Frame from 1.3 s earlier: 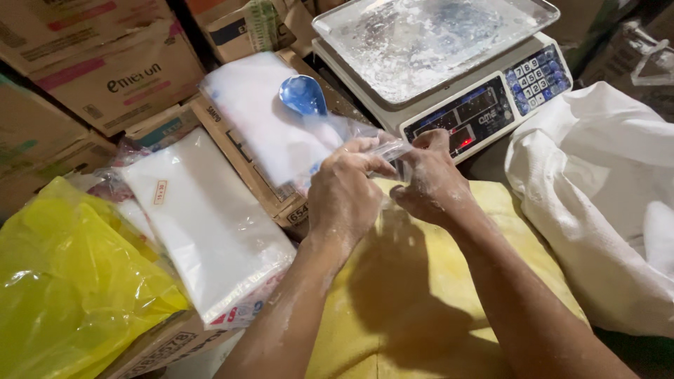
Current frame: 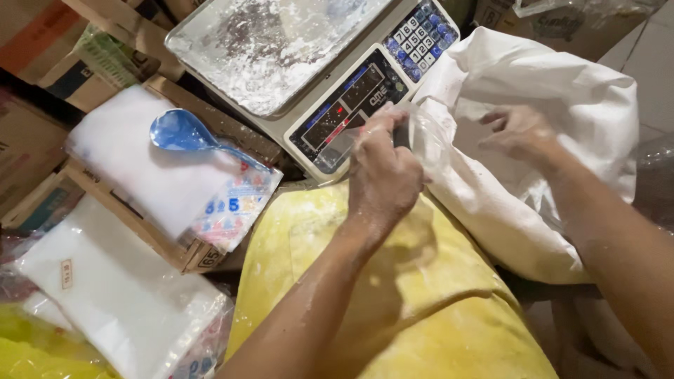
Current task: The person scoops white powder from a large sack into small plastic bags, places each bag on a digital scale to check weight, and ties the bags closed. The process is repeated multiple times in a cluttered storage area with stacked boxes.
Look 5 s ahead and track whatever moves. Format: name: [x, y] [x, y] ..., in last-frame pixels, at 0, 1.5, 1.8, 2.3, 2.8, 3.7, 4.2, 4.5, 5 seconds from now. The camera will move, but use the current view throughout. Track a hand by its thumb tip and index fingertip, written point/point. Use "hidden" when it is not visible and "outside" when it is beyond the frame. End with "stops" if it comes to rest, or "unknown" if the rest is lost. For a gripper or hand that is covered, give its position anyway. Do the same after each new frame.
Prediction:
small clear plastic bag: [419, 137] [431, 130] [435, 139] [434, 138] [430, 137] [432, 140] [433, 141] [432, 140] [435, 132]
translucent plastic scoop: hidden hidden hidden [495, 172] [497, 167] [501, 160] [500, 158] stops
left hand: [395, 146]/[404, 114] [426, 143]/[421, 111] [424, 144]/[421, 113] [425, 146]/[423, 116] [420, 145]/[419, 114] [421, 151]/[422, 117] [416, 156]/[417, 121] [412, 155]/[418, 119] [413, 138]/[410, 100]
right hand: [476, 144]/[479, 119] [468, 144]/[464, 112] [470, 160]/[462, 113] [479, 175]/[467, 132] [475, 198]/[463, 179] [500, 170]/[500, 146] [479, 210]/[450, 176] [475, 184]/[457, 158] [538, 148]/[528, 122]

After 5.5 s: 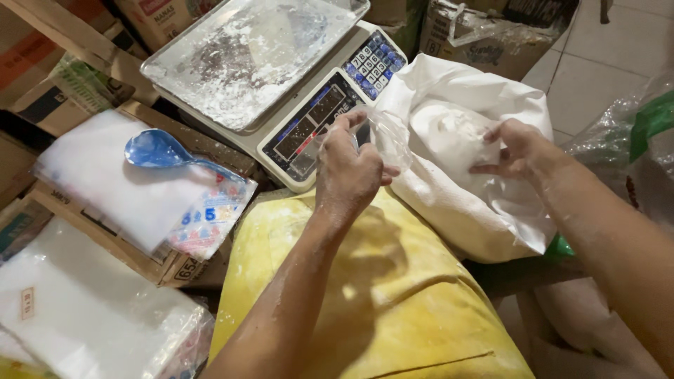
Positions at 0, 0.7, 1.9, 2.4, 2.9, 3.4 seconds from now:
small clear plastic bag: [385, 137] [406, 121] [457, 135] [464, 137] [459, 156] [462, 136]
translucent plastic scoop: [455, 139] [464, 145] [521, 82] [531, 63] [509, 68] [526, 54]
left hand: [365, 150]/[363, 114] [401, 132]/[389, 96] [464, 97]/[456, 104] [492, 80]/[500, 84] [481, 110]/[479, 88] [489, 76]/[499, 73]
right hand: [482, 140]/[480, 134] [493, 142]/[498, 134] [521, 64]/[561, 37] [505, 55]/outside [483, 62]/[525, 16] [519, 44]/outside

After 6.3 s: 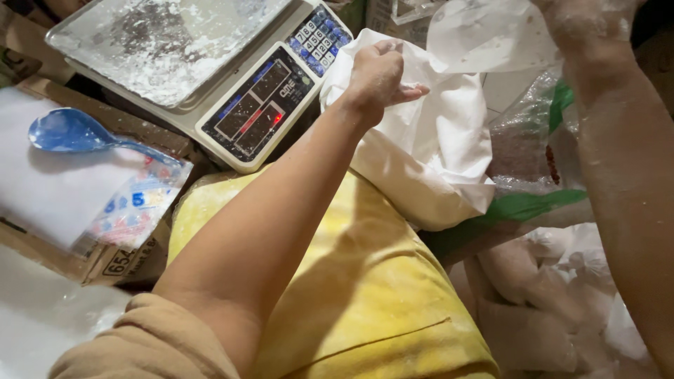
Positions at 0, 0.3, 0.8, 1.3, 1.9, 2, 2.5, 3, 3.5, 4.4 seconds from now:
small clear plastic bag: [400, 118] [388, 115] [397, 128] [400, 48] outside outside outside outside outside outside
translucent plastic scoop: [487, 37] [474, 53] hidden hidden hidden hidden hidden hidden hidden hidden
left hand: [397, 67]/[404, 44] [378, 62]/[378, 42] [392, 82]/[391, 61] outside outside outside outside outside outside outside
right hand: [467, 29]/outside [453, 44]/[497, 7] [410, 91]/[408, 101] outside outside outside outside outside outside outside

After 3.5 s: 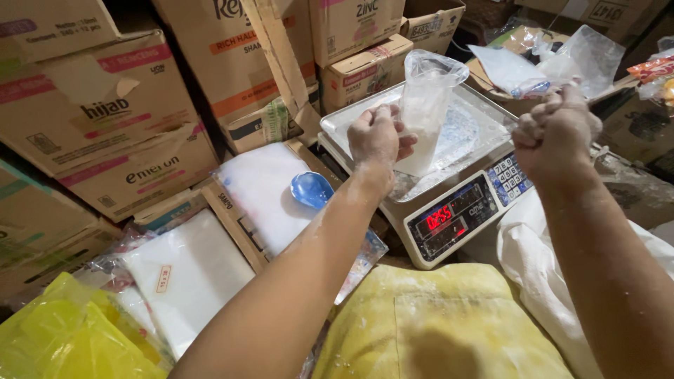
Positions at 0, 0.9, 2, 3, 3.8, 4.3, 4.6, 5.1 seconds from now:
small clear plastic bag: [425, 116] [410, 121] [409, 137] [435, 153] [410, 203] [385, 275] [370, 273] [347, 269]
left hand: [384, 109]/[395, 110] [413, 38]/[415, 38] [415, 70]/[423, 56] [441, 87]/[462, 91] [461, 123]/[466, 141] [423, 233]/[459, 241] [505, 332]/[512, 334] [397, 246]/[407, 249]
right hand: [570, 75]/[553, 102] [459, 54]/[462, 51] [425, 83]/[425, 105] [452, 70]/[424, 78] [471, 108]/[453, 110] [502, 190]/[501, 217] [587, 264]/[594, 296] [556, 179]/[564, 206]

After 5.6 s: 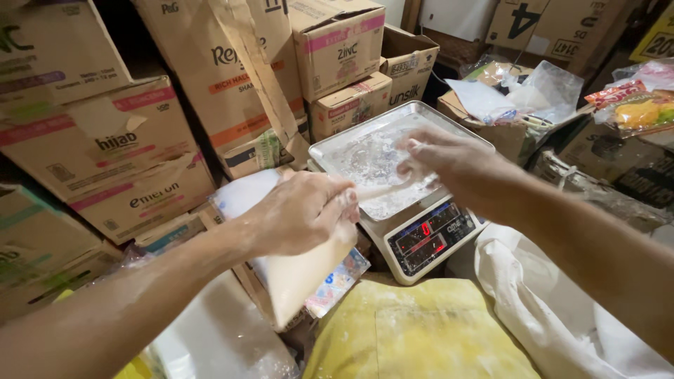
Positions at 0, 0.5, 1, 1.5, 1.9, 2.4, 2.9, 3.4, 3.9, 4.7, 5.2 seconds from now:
small clear plastic bag: [305, 268] [361, 268] [501, 171] [437, 272] [440, 359] [435, 336] [424, 366] [426, 369] [428, 363] [421, 365] [426, 362]
left hand: [343, 198]/[343, 217] [397, 213]/[392, 215] [477, 123]/[465, 132] [435, 219]/[446, 207] [447, 296]/[452, 281] [441, 326]/[440, 295] [422, 298]/[411, 289] [409, 297]/[400, 281] [429, 304]/[423, 289] [426, 275]/[415, 284] [426, 310]/[433, 294]
right hand: [414, 144]/[404, 144] [444, 207]/[430, 203] [439, 165]/[423, 158] [475, 214]/[460, 213] [456, 269]/[438, 278] [432, 302]/[431, 295] [426, 307]/[426, 306] [427, 309]/[461, 294] [444, 308]/[449, 268] [419, 308]/[424, 299] [433, 289]/[426, 301]

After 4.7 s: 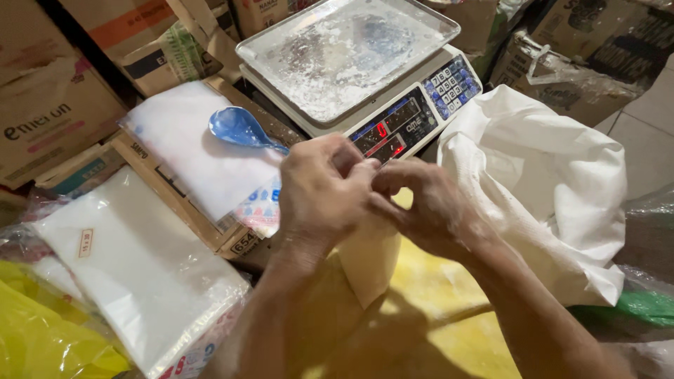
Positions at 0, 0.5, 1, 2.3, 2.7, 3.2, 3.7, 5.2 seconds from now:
small clear plastic bag: [370, 256] [375, 252] [378, 250] [375, 227] [435, 199] [597, 189] outside hidden
left hand: [371, 163]/[359, 175] [371, 199]/[380, 183] [373, 199]/[389, 197] [357, 141]/[379, 151] [445, 110]/[469, 124] [666, 107]/[629, 134] outside outside
right hand: [367, 201]/[373, 191] [382, 179]/[377, 195] [395, 167]/[387, 171] [399, 230]/[379, 205] [459, 211]/[424, 201] [651, 179]/[595, 171] outside outside

